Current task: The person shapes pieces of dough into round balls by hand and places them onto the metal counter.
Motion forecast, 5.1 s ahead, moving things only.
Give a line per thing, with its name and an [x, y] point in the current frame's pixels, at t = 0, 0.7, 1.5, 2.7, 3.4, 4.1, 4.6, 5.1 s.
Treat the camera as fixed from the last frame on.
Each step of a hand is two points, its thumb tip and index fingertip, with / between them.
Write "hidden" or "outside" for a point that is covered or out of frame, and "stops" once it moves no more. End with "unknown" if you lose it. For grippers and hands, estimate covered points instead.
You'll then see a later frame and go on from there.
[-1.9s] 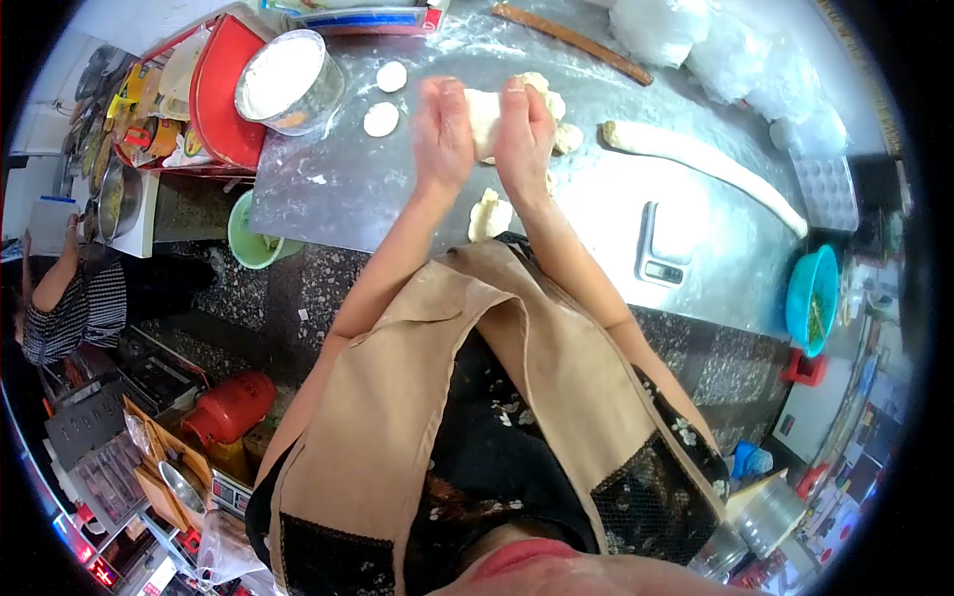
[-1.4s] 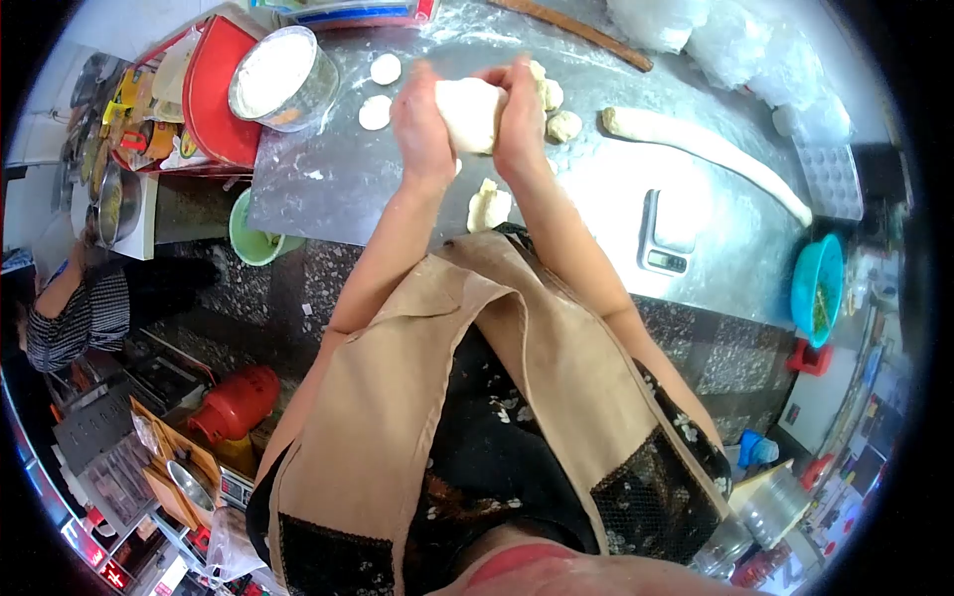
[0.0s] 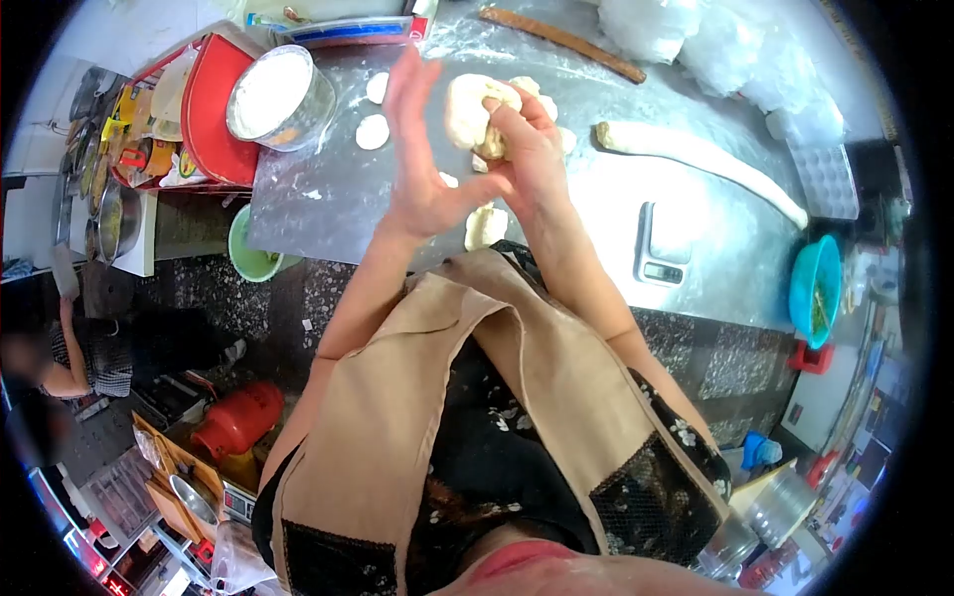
white dough piece: [477, 110] [457, 114] [465, 125] [353, 179] [348, 205] [387, 171] [348, 149] [336, 129]
left hand: [496, 172]/[418, 59] [402, 81]/[425, 85] [496, 122]/[456, 43] [328, 146]/[334, 150] [326, 172]/[325, 193] [381, 150]/[379, 142] [316, 145]/[326, 140] [278, 116]/[306, 88]
right hand: [492, 105]/[486, 86] [471, 135]/[473, 85] [456, 100]/[461, 87] [357, 111]/[322, 132] [357, 135]/[308, 161] [389, 122]/[334, 133] [409, 65]/[312, 79] [462, 61]/[401, 30]

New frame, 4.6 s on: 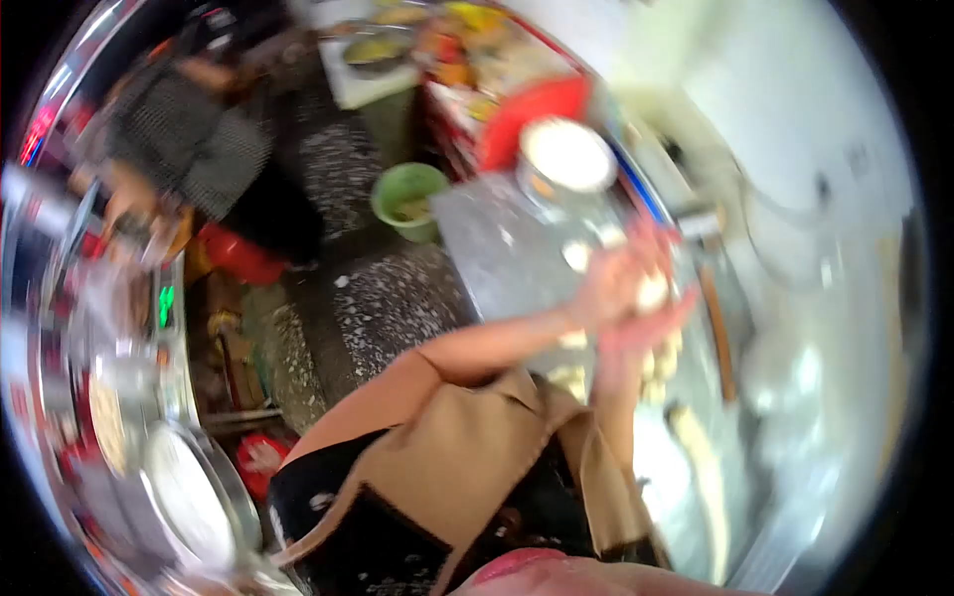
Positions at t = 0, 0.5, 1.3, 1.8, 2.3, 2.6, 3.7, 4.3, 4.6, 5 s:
white dough piece: [650, 289] [622, 256] [569, 297] [545, 264] stops
white dough piece: [572, 338] [572, 338] [572, 338] [572, 338] [577, 337] [628, 315] [646, 301] [673, 294] stops
left hand: [646, 269]/[651, 274] [614, 209]/[637, 217] [576, 271]/[569, 254] [496, 242]/[491, 241] [569, 345]/[578, 322] [621, 322]/[634, 305] [663, 248]/[658, 289] [683, 286]/[694, 266] [681, 284]/[695, 259] [680, 298]/[699, 259]
right hand: [701, 291]/[659, 230] [713, 315]/[702, 261] [591, 283]/[583, 274] [540, 251]/[548, 240] [621, 349]/[614, 348] [658, 318]/[643, 314] [695, 306]/[664, 297] [701, 300]/[693, 269] [682, 289]/[698, 269] [719, 304]/[700, 267]

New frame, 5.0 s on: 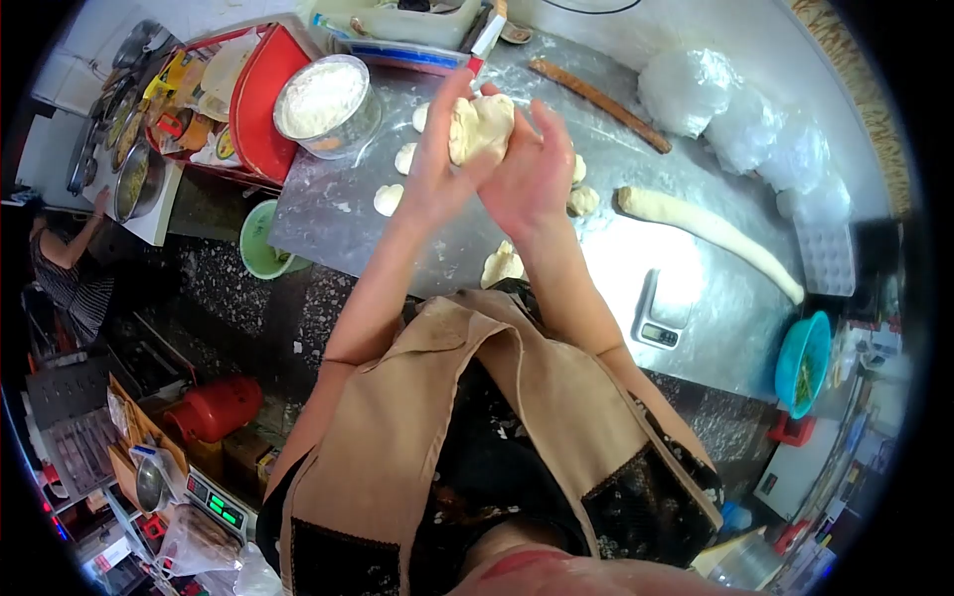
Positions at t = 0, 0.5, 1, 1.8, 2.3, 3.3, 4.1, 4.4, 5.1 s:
white dough piece: [481, 128] [454, 160] [421, 150] [508, 157] [526, 157] [467, 106] [474, 115] stops
white dough piece: [557, 144] [557, 144] [557, 144] [557, 144] [557, 144] [557, 144] [534, 151] [492, 131] [497, 159]
left hand: [490, 137]/[473, 81] [484, 142]/[468, 117] [343, 98]/[400, 130] [494, 117]/[486, 71] [508, 122]/[482, 62] [388, 156]/[380, 150] [427, 178]/[428, 169] [477, 116]/[470, 106] [462, 107]/[473, 133]
right hand: [541, 101]/[486, 85] [527, 99]/[432, 107] [436, 194]/[445, 117] [543, 126]/[496, 109] [548, 120]/[509, 96] [457, 108]/[462, 105] [526, 151]/[539, 136] [510, 100]/[486, 130] [548, 113]/[515, 137]

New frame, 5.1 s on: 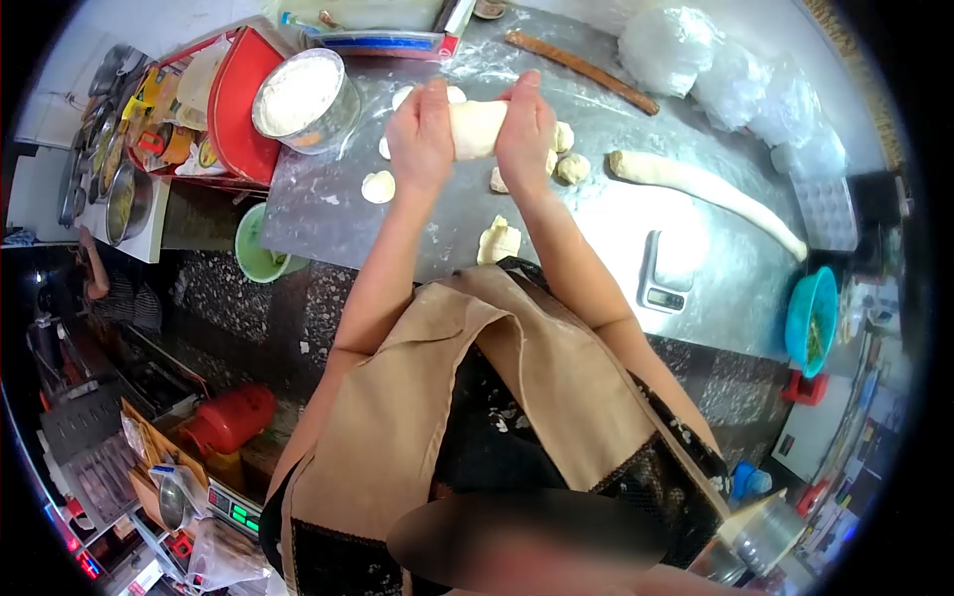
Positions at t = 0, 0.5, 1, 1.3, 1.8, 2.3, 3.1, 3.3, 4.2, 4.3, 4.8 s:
white dough piece: [475, 128] [461, 115] [457, 97] [470, 94] [406, 107] [399, 117] [488, 108] [484, 116] [464, 147] [460, 151] [431, 136]
left hand: [432, 80]/[449, 106] [431, 79]/[441, 92] [446, 95]/[420, 52] [451, 90]/[434, 40] [368, 66]/[398, 85] [336, 77]/[393, 92] [486, 90]/[449, 38] [484, 88]/[482, 67] [441, 112]/[451, 86] [433, 123]/[440, 107] [366, 208]/[367, 209]
right hand: [522, 75]/[492, 104] [501, 91]/[468, 82] [454, 92]/[448, 64] [496, 82]/[454, 57] [529, 59]/[422, 64] [416, 141]/[428, 101] [519, 75]/[472, 66] [533, 85]/[459, 80] [444, 124]/[444, 117] [437, 135]/[438, 131] [415, 136]/[414, 123]

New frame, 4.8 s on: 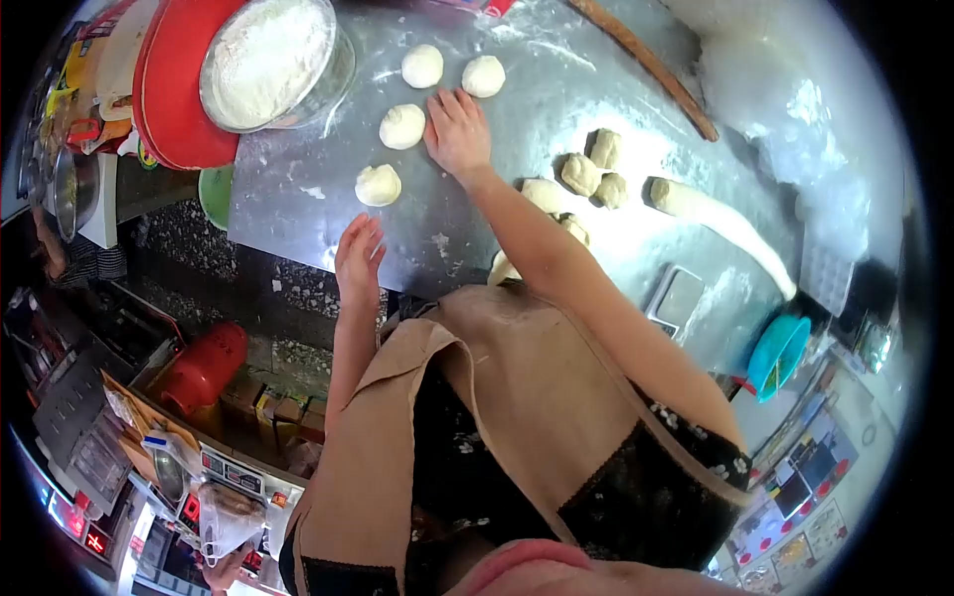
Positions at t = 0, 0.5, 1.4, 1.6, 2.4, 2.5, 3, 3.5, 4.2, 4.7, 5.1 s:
white dough piece: [541, 195] [533, 192] [544, 286] [535, 303] [606, 370] [606, 357] [592, 389] [610, 396] [609, 480] [636, 440] [599, 412]
left hand: [366, 229]/[365, 219] [427, 237]/[432, 213] [493, 277]/[531, 262] [457, 321]/[530, 287] [623, 443]/[647, 372] [622, 430]/[647, 350] [619, 394]/[673, 374] [562, 498]/[612, 438] [602, 557]/[625, 496] [671, 484]/[691, 448] [605, 426]/[596, 327]
right hand: [433, 124]/[434, 106] [542, 213]/[545, 182] [635, 253]/[573, 254] [652, 275]/[589, 226] [619, 378]/[631, 329] [603, 362]/[620, 317] [719, 401]/[609, 376] [578, 409]/[645, 325] [650, 476]/[657, 411] [717, 375]/[659, 396] [650, 424]/[633, 373]

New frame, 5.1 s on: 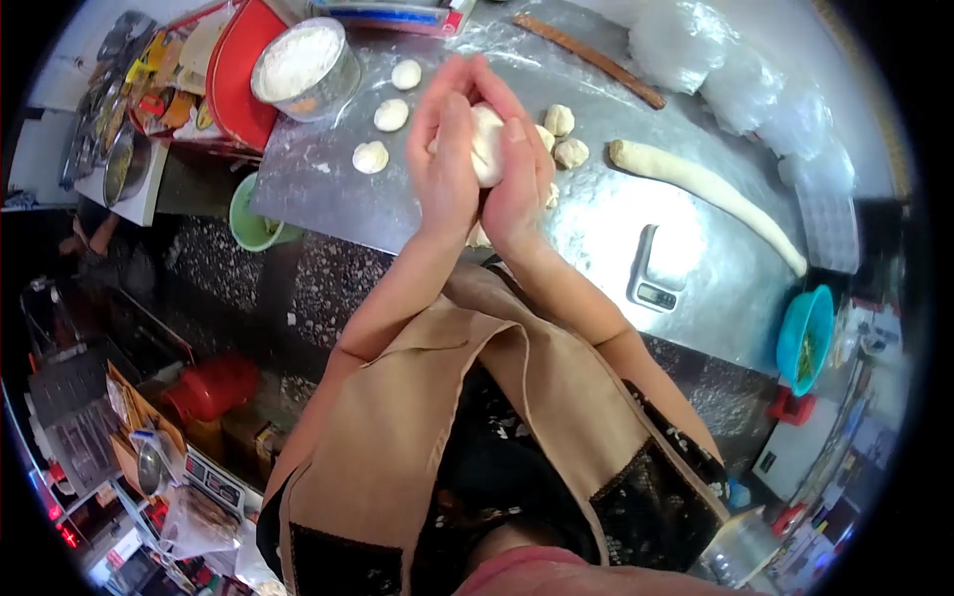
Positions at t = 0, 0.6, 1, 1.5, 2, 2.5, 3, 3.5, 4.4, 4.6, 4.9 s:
white dough piece: [483, 145] [416, 147] [416, 155] stops
white dough piece: [477, 235] [477, 235] [477, 235] [468, 220] [419, 107] [474, 93] [478, 66] [504, 60] [437, 58] [459, 47] [438, 70]
left hand: [454, 94]/[445, 62] [322, 182]/[339, 176] [342, 190]/[356, 186] [409, 205]/[414, 197] [415, 90]/[411, 69] [437, 39]/[458, 74] [450, 45]/[478, 64] [498, 54]/[485, 11] [378, 14]/[413, 39] [381, 11]/[435, 19] [371, 3]/[414, 47]
right hand: [525, 123]/[484, 83] [404, 140]/[405, 130] [410, 133]/[422, 124] [466, 231]/[478, 207] [443, 94]/[443, 95] [532, 44]/[507, 83] [508, 69]/[495, 53] [521, 58]/[506, 45] [495, 55]/[473, 45] [460, 86]/[493, 35] [457, 100]/[486, 41]

